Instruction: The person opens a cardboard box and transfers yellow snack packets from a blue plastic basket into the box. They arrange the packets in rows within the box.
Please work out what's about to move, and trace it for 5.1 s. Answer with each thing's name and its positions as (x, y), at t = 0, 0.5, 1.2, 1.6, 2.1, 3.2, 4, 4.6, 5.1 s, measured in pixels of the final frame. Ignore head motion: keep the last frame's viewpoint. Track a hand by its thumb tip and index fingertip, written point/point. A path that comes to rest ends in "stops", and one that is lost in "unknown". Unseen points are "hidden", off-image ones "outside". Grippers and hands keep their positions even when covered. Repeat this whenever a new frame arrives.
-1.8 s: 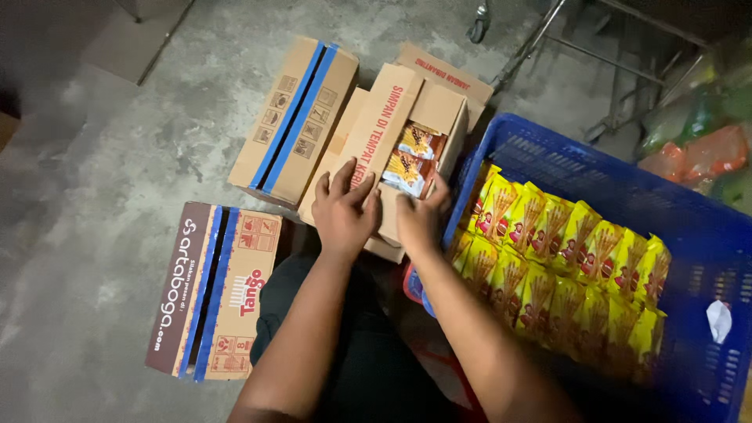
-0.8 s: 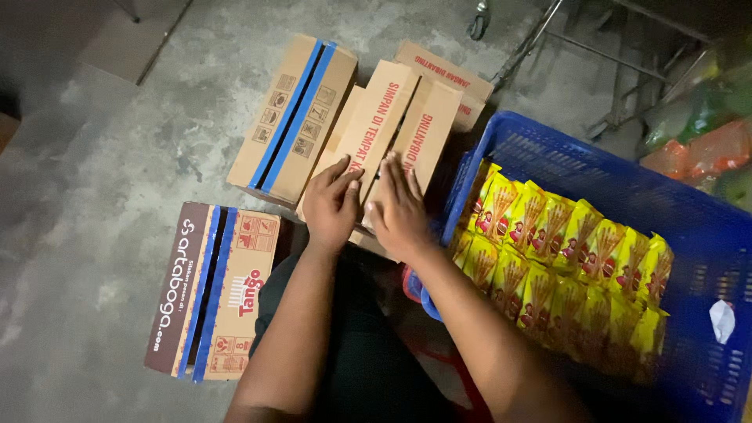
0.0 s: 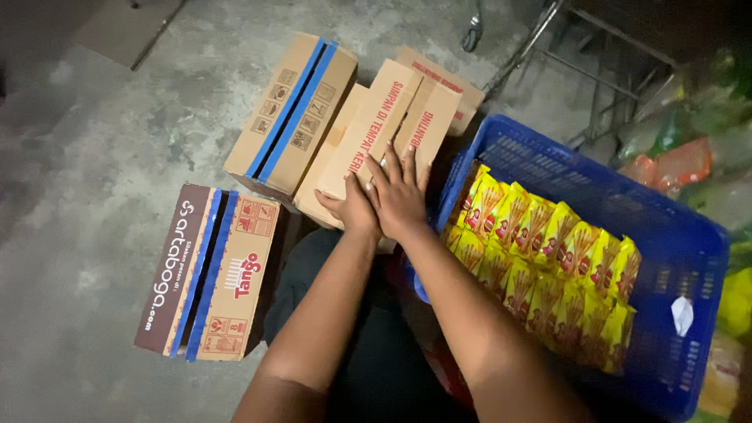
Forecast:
cardboard box of brown-and-white snack packs: (390, 143) (386, 145) (357, 110) (273, 76) (270, 103) stops
cardboard box with red lettering: (452, 85) (452, 85) (452, 85) (452, 85) (452, 85) (425, 93) (423, 114) (442, 74) outside
left hand: (354, 179)/(319, 196) (347, 183)/(317, 200) (309, 129)/(279, 139) (226, 109)/(206, 118) (232, 126)/(208, 140) (411, 137)/(422, 111) (430, 134)/(425, 114) (424, 130)/(421, 117) (376, 128)/(335, 122)
right hand: (370, 191)/(367, 164) (413, 116)/(427, 76) (390, 43)/(395, 43) (309, 19)/outside (300, 80)/(300, 49) (437, 97)/(436, 95) (444, 141)/(438, 135) (467, 66)/(470, 73) (579, 21)/(567, 33)

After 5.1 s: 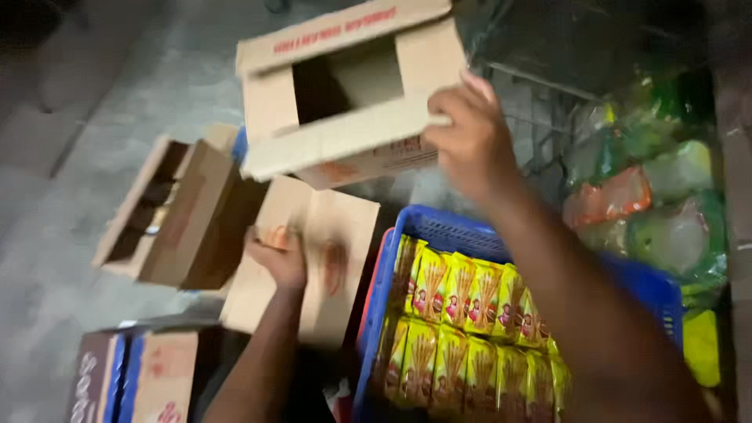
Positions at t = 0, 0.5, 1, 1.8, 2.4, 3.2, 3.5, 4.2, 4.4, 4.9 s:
cardboard box with red lettering: (353, 100) (250, 382) (247, 372) (278, 367) (302, 362) (310, 339) (308, 340) (314, 321) (311, 317) (312, 289)
left hand: (292, 229)/(247, 231) (293, 409)/(276, 366) (298, 388)/(293, 356) (338, 393)/(340, 377) (317, 371)/(317, 337) (297, 408)/(276, 373) (304, 382)/(290, 377) (251, 356)/(240, 332) (247, 358)/(241, 344) (248, 353)/(250, 344)
right hand: (448, 132)/(438, 146) (368, 292)/(378, 308) (328, 399)/(330, 348) (355, 414)/(341, 370) (335, 414)/(339, 362) (346, 394)/(347, 355) (342, 398)/(347, 358) (330, 411)/(350, 364) (334, 413)/(348, 366) (315, 277)/(316, 251)

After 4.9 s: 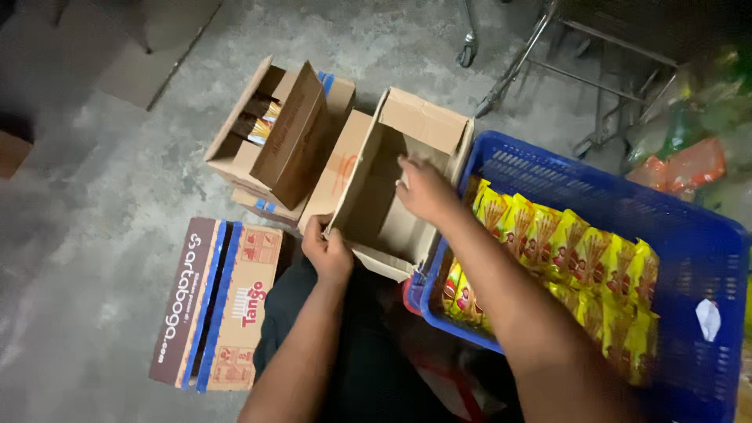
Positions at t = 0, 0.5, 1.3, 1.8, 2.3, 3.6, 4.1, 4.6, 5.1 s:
cardboard box with red lettering: (397, 184) (394, 186) (376, 177) (376, 177) (376, 177) (376, 177) (376, 177) (371, 176) (358, 179)
left hand: (333, 239)/(336, 231) (335, 244)/(336, 233) (315, 310)/(312, 300) outside outside/(613, 378) (459, 328)/(453, 304) (462, 327)/(447, 303) (331, 271)/(344, 231) (324, 280)/(328, 271)
right hand: (394, 185)/(395, 163) (433, 151)/(446, 117) (366, 279)/(412, 278) outside (582, 349)/(572, 348) (616, 336)/(629, 338) (594, 339)/(611, 346) (607, 352)/(632, 344) (620, 354)/(638, 350)

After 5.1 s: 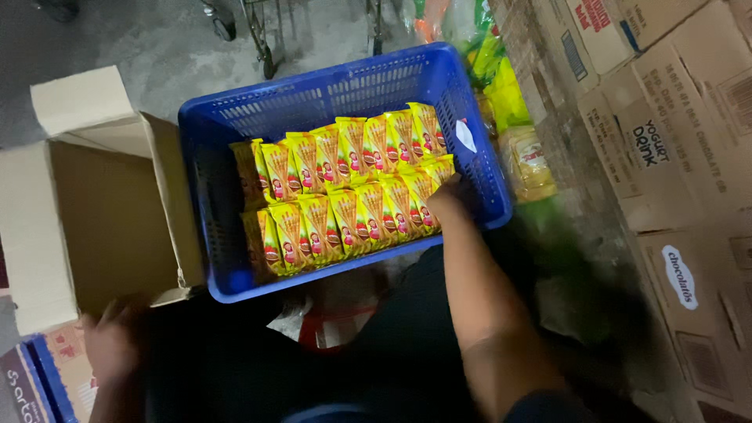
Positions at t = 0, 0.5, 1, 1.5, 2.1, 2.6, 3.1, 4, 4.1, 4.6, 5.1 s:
cardboard box with red lettering: (100, 217) (103, 215) (107, 213) (124, 204) (108, 204) (110, 204) (108, 200) (122, 199) (124, 202) (114, 198) (88, 206)
yellow snack packets: (442, 179) (436, 172) (355, 167) (134, 242) (206, 265) (197, 272) (205, 270) (142, 263) stops
left hand: (148, 321)/(150, 309) (148, 326)/(113, 297) (143, 319)/(92, 308) (165, 316)/(124, 305) (160, 314)/(121, 305) (162, 314)/(121, 307) (162, 314)/(122, 306) (163, 311)/(124, 295) (162, 309)/(123, 294) (134, 310)/(110, 297) (112, 316)/(97, 304)
right hand: (438, 200)/(454, 186) (439, 198)/(451, 182) (369, 192)/(378, 163) (173, 247)/(164, 224) (236, 267)/(239, 261) (229, 267)/(236, 270) (240, 259)/(254, 258) (214, 251)/(196, 209) (232, 269)/(213, 224) (198, 281)/(198, 233) (180, 290)/(161, 243)

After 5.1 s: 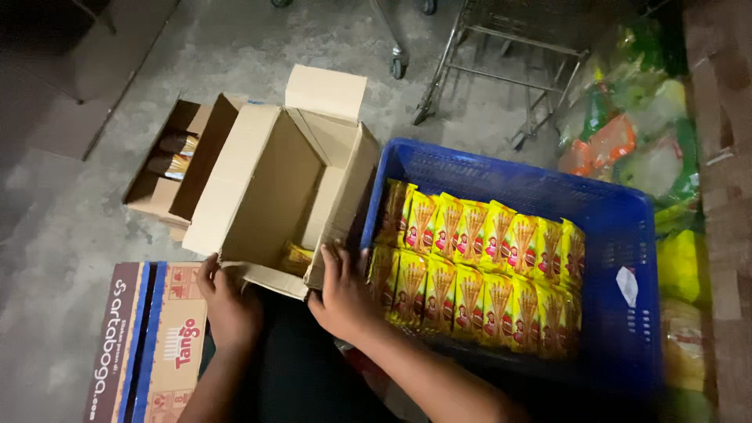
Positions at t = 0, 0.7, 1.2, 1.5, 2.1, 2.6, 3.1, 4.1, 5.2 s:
cardboard box with red lettering: (291, 194) (302, 195) (305, 196) (301, 203) (303, 186) (317, 210) (305, 203) (296, 195) (310, 188)
yellow snack packets: (551, 321) (551, 321) (551, 321) (551, 321) (551, 321) (532, 303) (562, 286) (312, 197) (317, 260)
left hand: (250, 292)/(243, 274) (264, 282)/(261, 282) (263, 295)/(271, 286) (265, 300)/(267, 289) (269, 311)/(263, 279) (269, 295)/(261, 274) (270, 306)/(257, 277) (262, 280)/(256, 283) (266, 289)/(256, 274)
right hand: (316, 300)/(327, 253) (342, 288)/(340, 263) (351, 302)/(343, 271) (415, 316)/(401, 308) (567, 312)/(562, 317) (540, 313)/(538, 307) (574, 299)/(576, 286) (301, 239)/(322, 181) (306, 246)/(313, 250)

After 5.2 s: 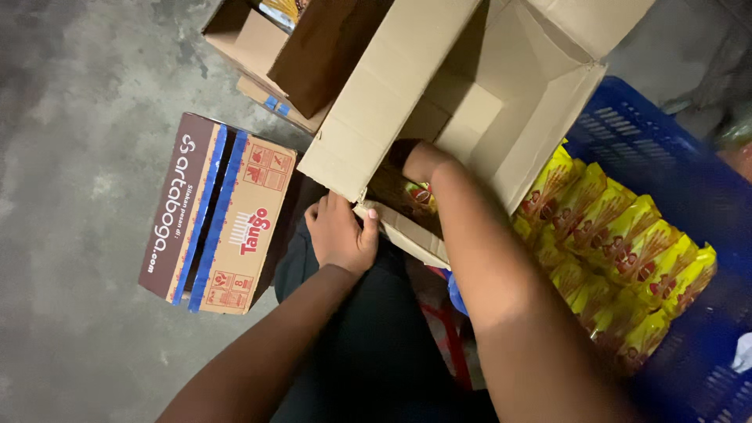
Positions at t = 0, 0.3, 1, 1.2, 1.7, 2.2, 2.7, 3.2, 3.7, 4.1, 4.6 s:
cardboard box with red lettering: (464, 106) (461, 112) (464, 112) (463, 111) (467, 112) (457, 111) (436, 97) (446, 99) (423, 96) (412, 85) (447, 112)
yellow snack packets: (417, 188) (419, 192) (409, 177) (414, 187) (416, 189) (429, 169) stops
yellow snack packets: (622, 326) (622, 326) (622, 326) (622, 326) (622, 326) (622, 326) (622, 326) (622, 326) (623, 322) (695, 330) (609, 347)
left hand: (370, 217)/(354, 189) (369, 217)/(353, 189) (375, 219)/(357, 198) (374, 219)/(357, 198) (373, 217)/(356, 196) (368, 204)/(352, 191) (351, 191)/(337, 179) (335, 191)/(325, 194) (321, 178)/(308, 160) (325, 188)/(313, 179) (369, 206)/(345, 187)
right hand: (413, 168)/(415, 173) (406, 173)/(410, 177) (427, 173)/(432, 177) (408, 174)/(412, 177) (412, 182)/(416, 193) (486, 191)/(469, 165) (622, 361)/(619, 336) (613, 337)/(607, 334) (620, 339)/(615, 321) (684, 348)/(687, 349) (617, 347)/(649, 299)

